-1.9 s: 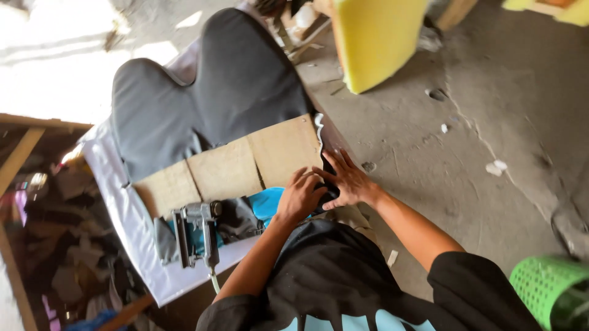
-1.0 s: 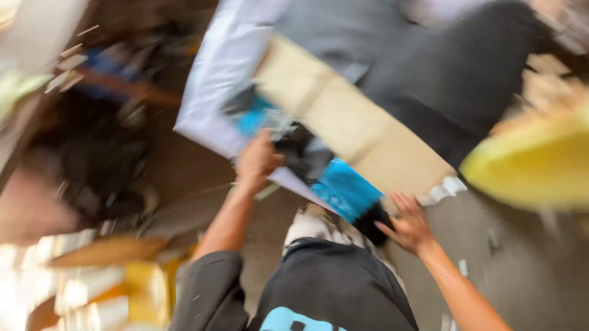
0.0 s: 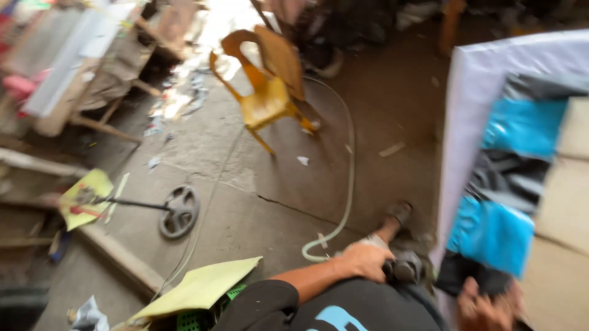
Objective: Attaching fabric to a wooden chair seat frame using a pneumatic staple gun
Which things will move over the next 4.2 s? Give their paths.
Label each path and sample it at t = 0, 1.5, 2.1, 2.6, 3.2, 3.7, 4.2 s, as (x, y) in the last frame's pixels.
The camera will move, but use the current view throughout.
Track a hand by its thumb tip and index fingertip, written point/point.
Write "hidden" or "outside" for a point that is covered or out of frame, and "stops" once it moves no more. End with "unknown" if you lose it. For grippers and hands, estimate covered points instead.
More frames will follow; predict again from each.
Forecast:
pneumatic staple gun: (405, 268) (445, 274) (431, 286) (425, 286) (385, 252) (369, 148) (451, 35)
blue and black fabric strip: (506, 184) (490, 174) (493, 173) (492, 170) (495, 174) (498, 179) (498, 179)
left hand: (383, 277)/(391, 270) (421, 280)/(415, 273) (409, 288)/(404, 279) (401, 289)/(402, 279) (371, 257)/(377, 249) (358, 170)/(364, 156) (430, 67)/(444, 47)
right hand: (473, 280)/(481, 296) (473, 271)/(485, 272) (473, 271)/(486, 272) (471, 270)/(487, 269) (470, 276)/(460, 266) unknown

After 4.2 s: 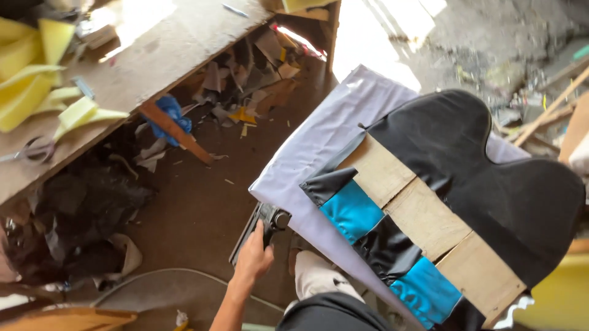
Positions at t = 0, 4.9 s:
pneumatic staple gun: (265, 223) (331, 121)
dark-handled scissors: (29, 152) (94, 199)
left hand: (271, 246)/(259, 220) (85, 199)/(90, 202)
right hand: (474, 301)/(485, 320) (262, 263)/(264, 271)

